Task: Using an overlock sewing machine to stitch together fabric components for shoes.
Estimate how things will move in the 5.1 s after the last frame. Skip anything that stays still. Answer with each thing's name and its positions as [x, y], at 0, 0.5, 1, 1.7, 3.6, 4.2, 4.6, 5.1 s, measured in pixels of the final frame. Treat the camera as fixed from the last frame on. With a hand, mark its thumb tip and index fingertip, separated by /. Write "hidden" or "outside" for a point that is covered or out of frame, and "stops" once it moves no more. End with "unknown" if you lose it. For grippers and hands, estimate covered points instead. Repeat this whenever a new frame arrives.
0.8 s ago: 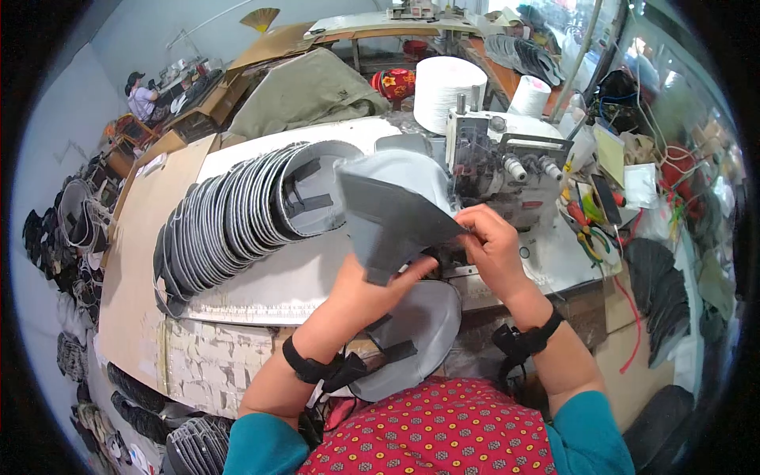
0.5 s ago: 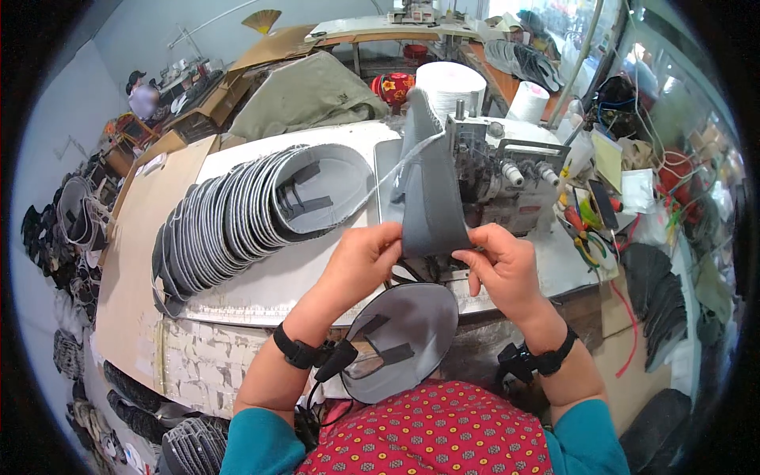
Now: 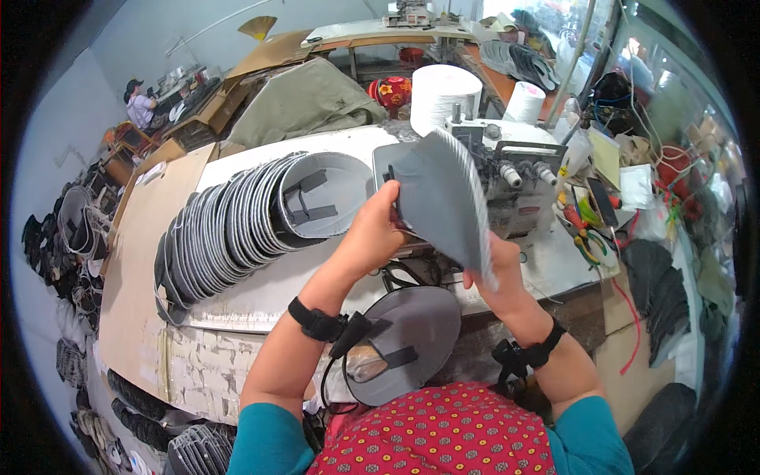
grey fabric shoe upper: [442, 202] [399, 191] [386, 222] [326, 170] [334, 196] stops
grey fabric shoe upper: [404, 342] [404, 342] [404, 342] [394, 361] [449, 170] [412, 220] [388, 193] [400, 185]
left hand: [412, 224]/[409, 193] [340, 170]/[359, 175] [402, 258]/[403, 264] [330, 216]/[344, 198] [407, 221]/[397, 185] [357, 190]/[371, 200] [345, 176]/[352, 190] [398, 232]/[377, 213]
right hand: [457, 259]/[457, 243] [454, 258]/[454, 248] [462, 250]/[468, 234] [444, 332]/[447, 320] [452, 243]/[451, 232] [457, 276]/[456, 267] [447, 255]/[448, 238] [449, 277]/[458, 270]

